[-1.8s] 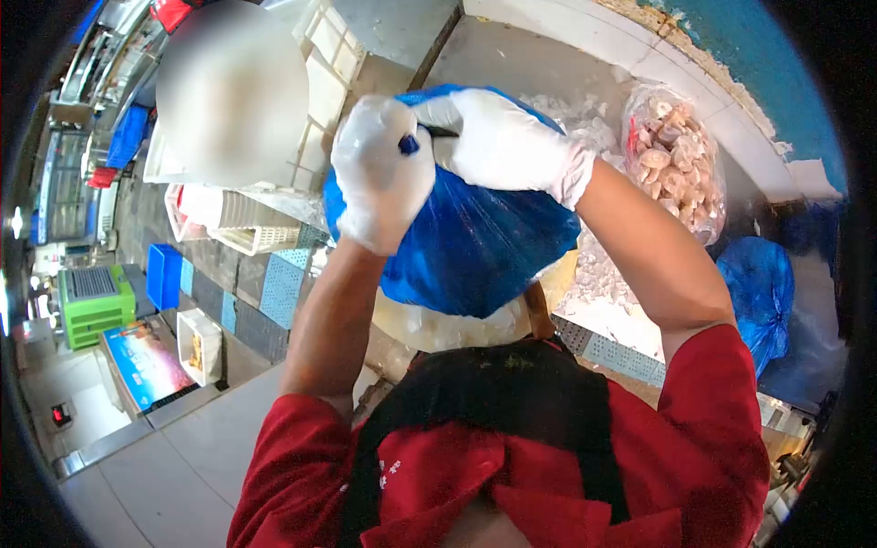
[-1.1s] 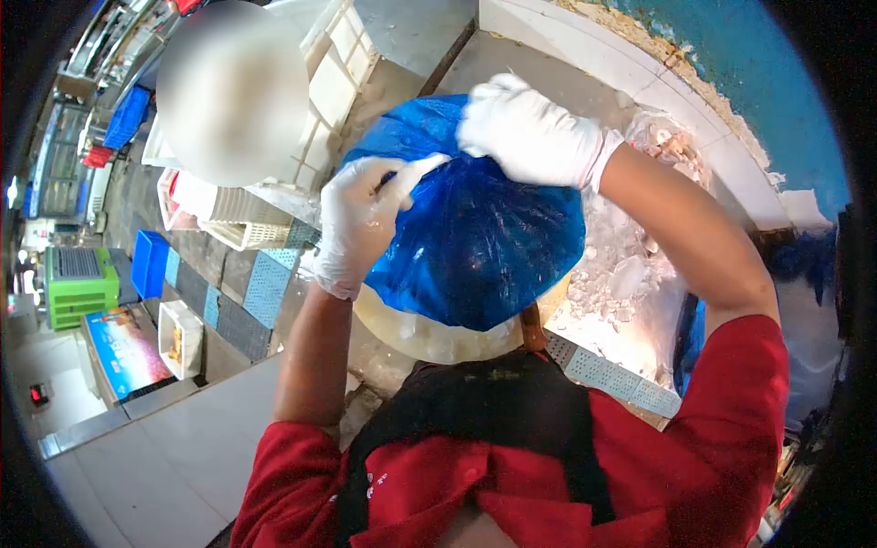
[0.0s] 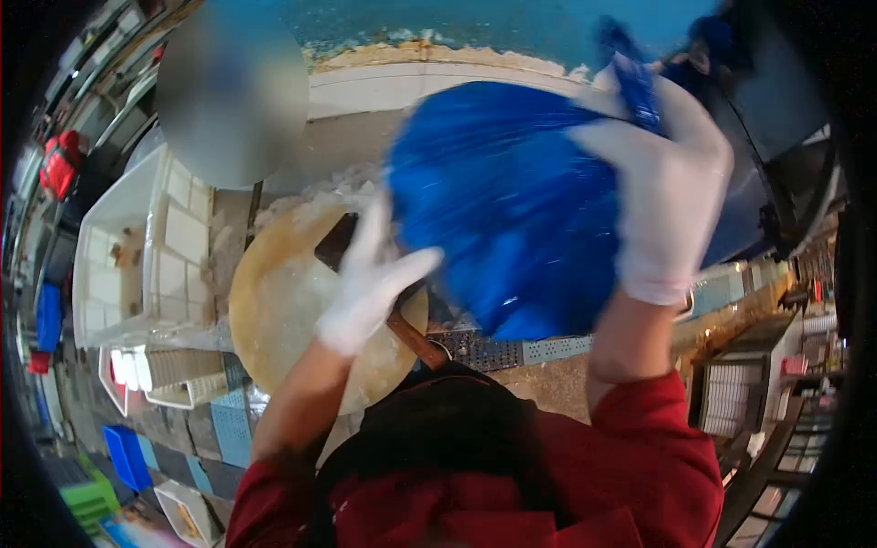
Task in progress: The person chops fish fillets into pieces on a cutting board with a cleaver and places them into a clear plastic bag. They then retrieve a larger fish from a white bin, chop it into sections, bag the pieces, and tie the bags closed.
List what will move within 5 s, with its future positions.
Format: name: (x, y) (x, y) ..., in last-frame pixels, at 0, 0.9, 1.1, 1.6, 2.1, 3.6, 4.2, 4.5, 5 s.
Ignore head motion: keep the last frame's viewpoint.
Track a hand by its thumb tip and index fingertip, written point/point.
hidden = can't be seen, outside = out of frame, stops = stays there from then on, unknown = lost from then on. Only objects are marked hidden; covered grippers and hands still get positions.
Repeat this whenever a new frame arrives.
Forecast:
full blue plastic bag: (510, 205) (586, 150) (572, 222) stops
clear plastic bag of fish pieces: hidden (470, 162) (468, 147) (400, 137) (383, 132) (210, 285) (221, 301) (222, 297) (280, 316)
left hand: (431, 254)/(397, 181) (453, 102)/(442, 108) (431, 83)/(423, 88) (322, 64)/(325, 65) (272, 76)/(269, 80) (40, 260)/(55, 221) (73, 390)/(62, 365) (81, 286)/(80, 226) (170, 273)/(215, 277)
right hand: (596, 131)/(595, 95) (534, 170)/(538, 160) (494, 190)/(495, 180) (485, 197)/(474, 156) (497, 131)/(497, 132) (188, 283)/(175, 271) (242, 131)/(234, 127) (82, 154)/(101, 148) (231, 247)/(214, 246)

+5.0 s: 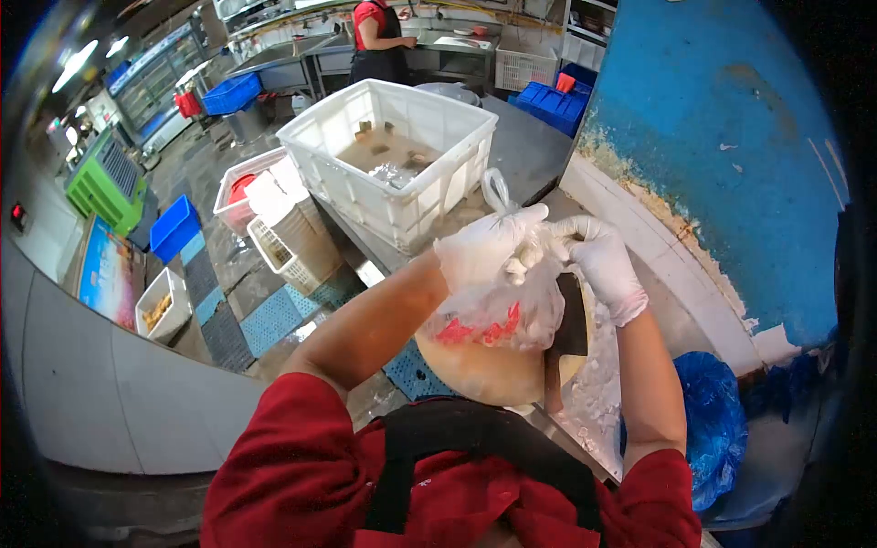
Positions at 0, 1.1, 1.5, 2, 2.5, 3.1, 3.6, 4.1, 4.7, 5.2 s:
clear plastic bag of fish pieces: (496, 304) (478, 312) (482, 301) (499, 303) (497, 301) (472, 288) stops
cleaver with wooden handle: (567, 326) (567, 326) (567, 326) (567, 326) (567, 326) (567, 326) (583, 337) (617, 224) (490, 143) hidden
large white plastic bin: (388, 158) (388, 158) (388, 158) (388, 158) (388, 158) (388, 158) (388, 158) (388, 158) (366, 159) (294, 152)
left hand: (544, 214)/(556, 247) (513, 257)/(508, 256) (414, 270)/(418, 266) (500, 255)/(507, 242) (503, 277)/(505, 273) (470, 288)/(477, 281) (337, 233)/(343, 234) (253, 151)/(255, 152) (311, 131)/(320, 127) (246, 154)/(253, 149)
right hand: (560, 241)/(547, 228) (517, 246)/(509, 232) (560, 292)/(571, 297) (504, 259)/(506, 253) (515, 249)/(502, 235) (538, 303)/(535, 284) (565, 373)/(574, 366) (584, 253)/(582, 262) (462, 150)/(468, 155) (368, 55)/(373, 68)

